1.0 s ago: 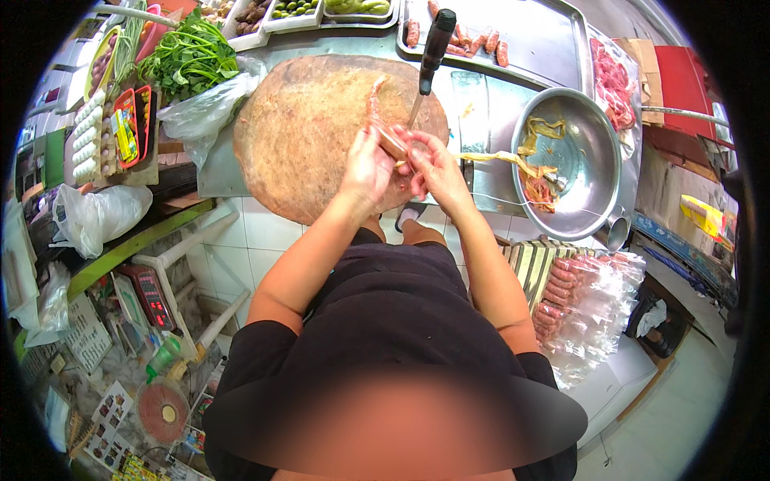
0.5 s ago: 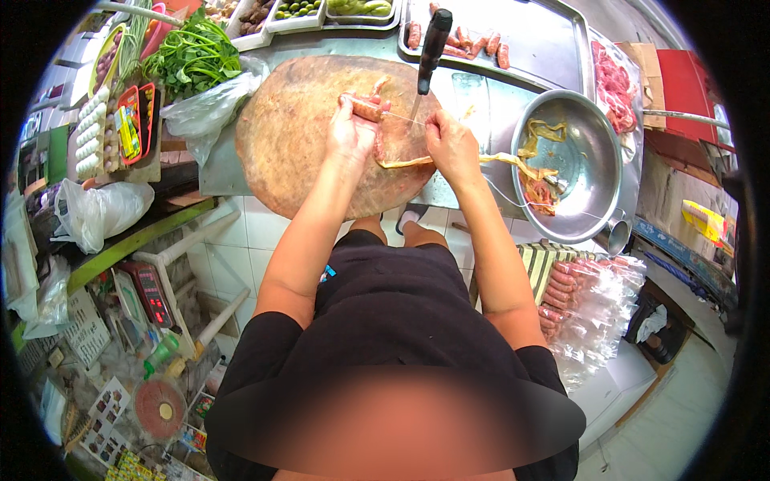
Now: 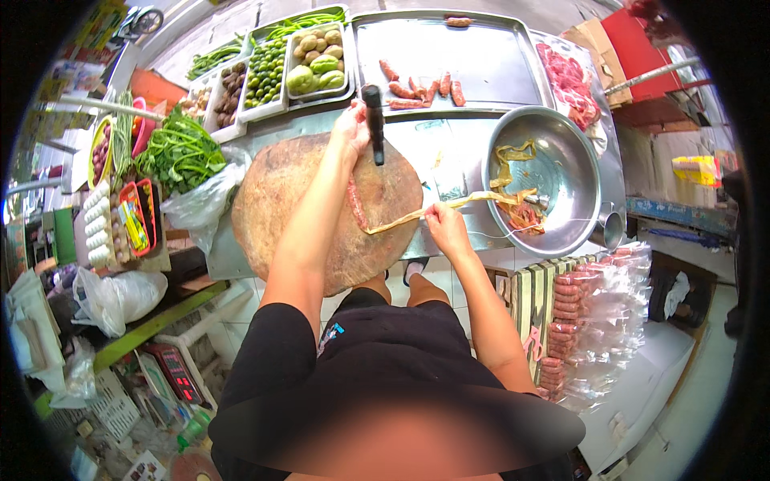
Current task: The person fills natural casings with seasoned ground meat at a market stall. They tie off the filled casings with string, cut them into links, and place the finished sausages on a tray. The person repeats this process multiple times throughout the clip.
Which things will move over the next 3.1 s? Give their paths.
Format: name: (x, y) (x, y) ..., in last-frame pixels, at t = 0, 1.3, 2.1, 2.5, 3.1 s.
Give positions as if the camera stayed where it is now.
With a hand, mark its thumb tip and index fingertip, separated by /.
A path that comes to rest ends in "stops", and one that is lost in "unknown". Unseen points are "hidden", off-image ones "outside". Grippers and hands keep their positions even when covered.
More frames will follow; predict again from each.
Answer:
long partly filled sausage casing: (371, 230) (453, 211) (471, 246) (464, 230) (446, 240)
left hand: (363, 104)/(360, 103) (455, 212)/(469, 207) (482, 226)/(478, 239) (469, 220)/(480, 210) (454, 219)/(454, 218)
right hand: (429, 213)/(429, 214) (456, 218)/(446, 204) (516, 210)/(514, 206) (476, 230)/(476, 222) (472, 239)/(473, 228)

